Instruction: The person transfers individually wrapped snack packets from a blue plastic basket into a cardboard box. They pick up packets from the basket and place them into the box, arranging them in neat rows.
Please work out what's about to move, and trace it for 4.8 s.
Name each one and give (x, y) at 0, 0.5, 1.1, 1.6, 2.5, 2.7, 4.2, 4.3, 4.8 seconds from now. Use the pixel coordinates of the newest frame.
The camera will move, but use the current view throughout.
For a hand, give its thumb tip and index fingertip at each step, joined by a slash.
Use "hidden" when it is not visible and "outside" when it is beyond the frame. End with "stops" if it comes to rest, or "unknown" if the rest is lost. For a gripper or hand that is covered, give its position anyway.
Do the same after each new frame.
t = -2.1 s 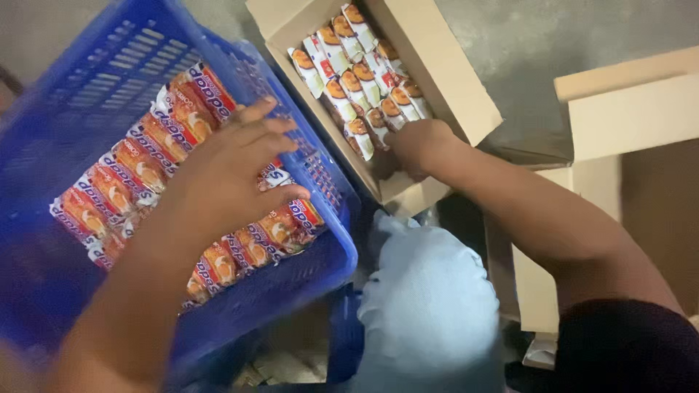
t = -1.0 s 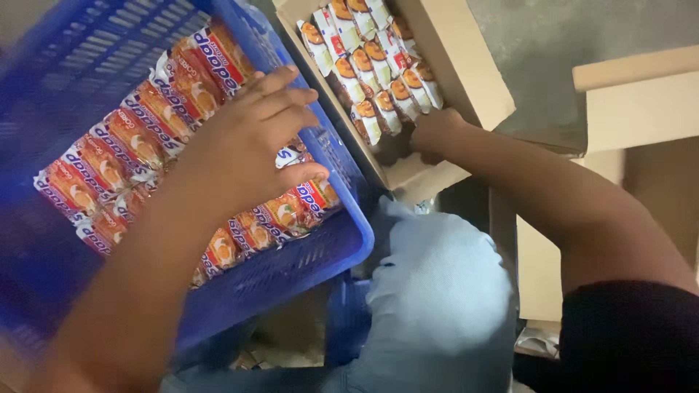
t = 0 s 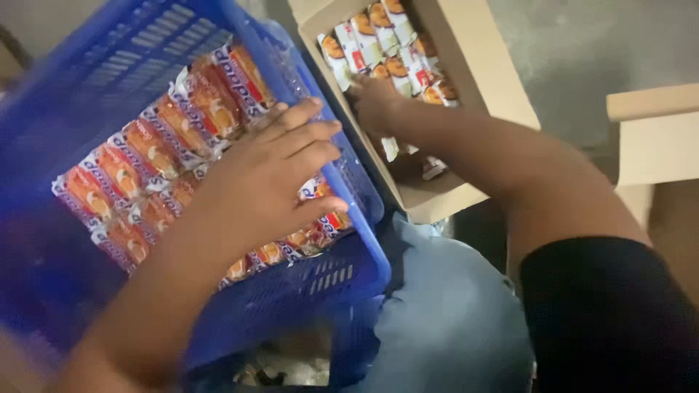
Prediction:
red and white noodle packet: (434, 167) (434, 167) (434, 167) (434, 167) (434, 167) hidden (433, 175) (440, 174) (476, 168)
left hand: (342, 205)/(336, 154) (341, 210)/(335, 160) (377, 129)/(380, 98) (315, 159)/(319, 117) (302, 176)/(307, 140) (288, 179)/(292, 150) (260, 232)/(266, 201) (248, 241)/(250, 212) (225, 247)/(227, 228)
right hand: (383, 135)/(359, 114) (376, 122)/(367, 114) (363, 119)/(351, 112) (353, 124)/(345, 111) (380, 148)/(373, 136) (382, 150)/(373, 140) (452, 176)/(441, 168) (447, 179)/(439, 164) (460, 161)/(462, 158)

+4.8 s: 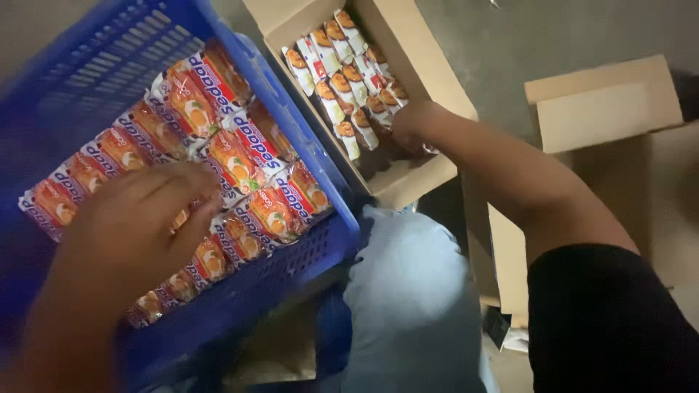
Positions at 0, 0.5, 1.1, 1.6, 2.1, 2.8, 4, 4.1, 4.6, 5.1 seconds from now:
red and white noodle packet: (428, 146) hidden hidden (383, 158) stops
red and white noodle packet: (186, 107) (186, 107) (186, 107) (186, 107) (186, 107) (289, 91) (311, 115) (380, 96) (383, 144) (384, 141)
left hand: (212, 203)/(213, 189) (210, 200)/(210, 180) (214, 206)/(213, 185) (159, 264)/(156, 234) (88, 310)/(83, 286) (167, 225)/(181, 194) (169, 216)/(163, 196) (194, 212)/(200, 199) (239, 208)/(247, 201) (247, 179)/(257, 175)
right hand: (416, 146)/(417, 144) (403, 144)/(404, 138) (396, 156)/(407, 152) (409, 127)/(424, 120) (179, 118)/(201, 107) (307, 124)/(295, 92) (347, 131)/(373, 89) (419, 121)/(436, 75) (393, 153)/(388, 137) (395, 143)/(397, 134)

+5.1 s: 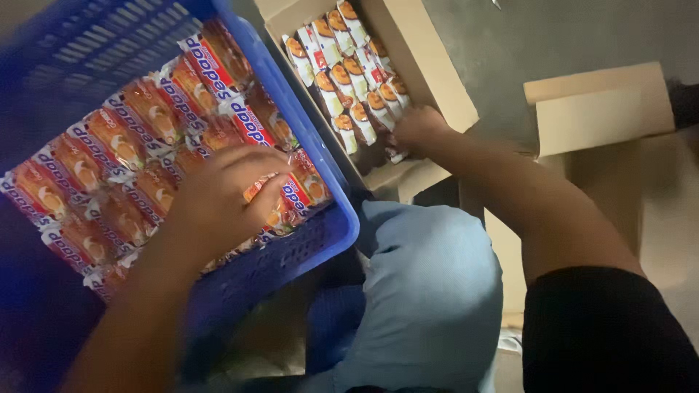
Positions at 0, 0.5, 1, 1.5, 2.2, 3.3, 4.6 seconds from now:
red and white noodle packet: (395, 143) (392, 145) (390, 146) (349, 193) hidden hidden hidden
red and white noodle packet: (216, 138) (216, 138) (216, 138) (216, 138) (170, 174) (173, 136) (373, 178)
left hand: (282, 176)/(292, 173) (297, 145)/(299, 144) (204, 204)/(206, 196) (177, 267)/(184, 241) (136, 243)/(119, 205) (145, 197)/(140, 180) (175, 229)/(177, 212)
right hand: (407, 145)/(410, 137) (400, 132)/(405, 135) (390, 139)/(394, 133) (190, 143)/(209, 131) (143, 213)/(130, 177) (122, 157)/(150, 150) (386, 176)/(366, 174)

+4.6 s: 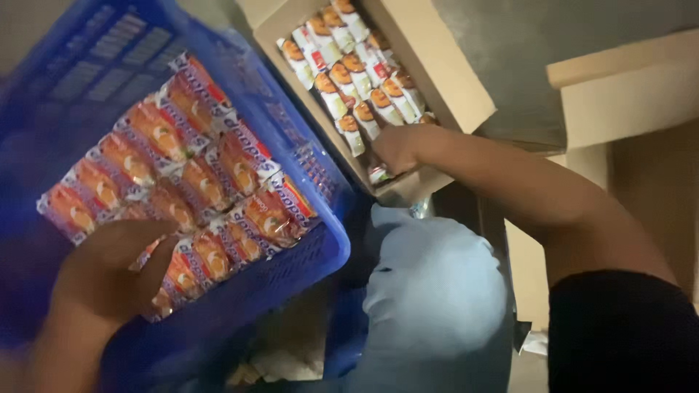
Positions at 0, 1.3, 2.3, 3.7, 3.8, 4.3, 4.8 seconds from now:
red and white noodle packet: (381, 172) (366, 181) (366, 181) (366, 181) (366, 181) hidden hidden
red and white noodle packet: hidden hidden outside (425, 119) (398, 144) (373, 154) (370, 160)
left hand: (170, 245)/(171, 228) (206, 237)/(201, 212) (52, 268)/(61, 284) (191, 301)/(188, 266) (204, 296)/(207, 269) (198, 279)/(202, 255) (193, 282)/(198, 256)
right hand: (392, 171)/(373, 169) (203, 217)/(203, 193) (92, 221)/(107, 192) (490, 59)/(506, 48) (435, 82)/(410, 59) (391, 169)/(393, 132) (407, 148)/(401, 150)

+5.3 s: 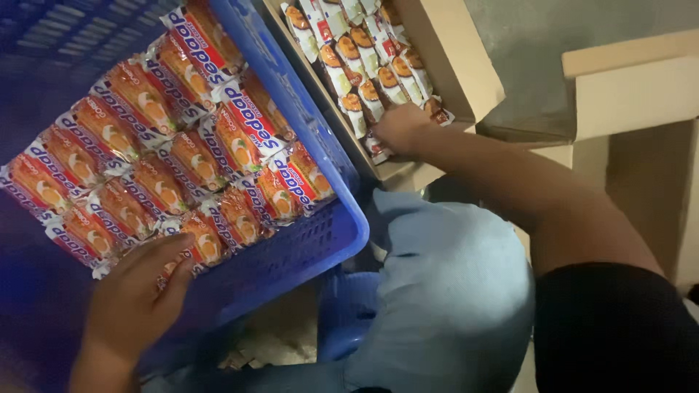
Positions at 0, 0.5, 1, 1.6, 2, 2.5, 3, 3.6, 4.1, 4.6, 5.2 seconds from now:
red and white noodle packet: (378, 147) (376, 150) (370, 181) stops
red and white noodle packet: (194, 162) (194, 162) (194, 162) (194, 162) (184, 165) (186, 166) (169, 176) (193, 183) (119, 249) (150, 218) (488, 37)
left hand: (186, 263)/(189, 238) (178, 266)/(186, 235) (150, 276)/(152, 245) (130, 229)/(137, 209) (112, 222)/(117, 203) (134, 206)/(137, 182) (138, 229)/(108, 178) (191, 233)/(158, 163) (59, 334)/(47, 302) (130, 283)/(95, 219) (170, 188)/(177, 137)
right hand: (392, 142)/(390, 138) (383, 151)/(386, 142) outside (189, 150)/(182, 136) (205, 162)/(192, 132) (181, 172)/(172, 137) (175, 178)/(156, 155) (173, 208)/(169, 195) (57, 271)/(124, 264) (111, 292)/(123, 249) (536, 30)/(557, 47)

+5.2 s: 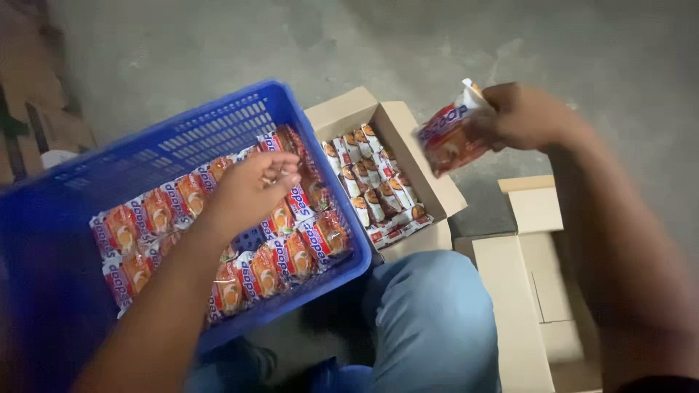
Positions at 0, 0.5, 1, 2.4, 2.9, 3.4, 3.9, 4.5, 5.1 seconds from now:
red and white noodle packet: (455, 133) (380, 130) (382, 137) (384, 128) stops
red and white noodle packet: (213, 246) (213, 246) (213, 246) (213, 246) (202, 247) (170, 223) (387, 148) (377, 142) (373, 136)
left hand: (295, 179)/(299, 162) (270, 209)/(276, 198) (274, 216)/(282, 207) (190, 244)/(195, 230) (144, 248)/(149, 233) (165, 233)/(157, 199) (370, 168)/(355, 122) (244, 192)/(246, 181) (251, 219)/(257, 210)
right hand: (472, 122)/(484, 132) (381, 147)/(398, 145) (383, 158)/(388, 169) (235, 170)/(236, 172) (227, 245)/(237, 230) (179, 229)/(175, 212) (407, 181)/(402, 145) (380, 159)/(387, 158) (372, 144)/(370, 164)

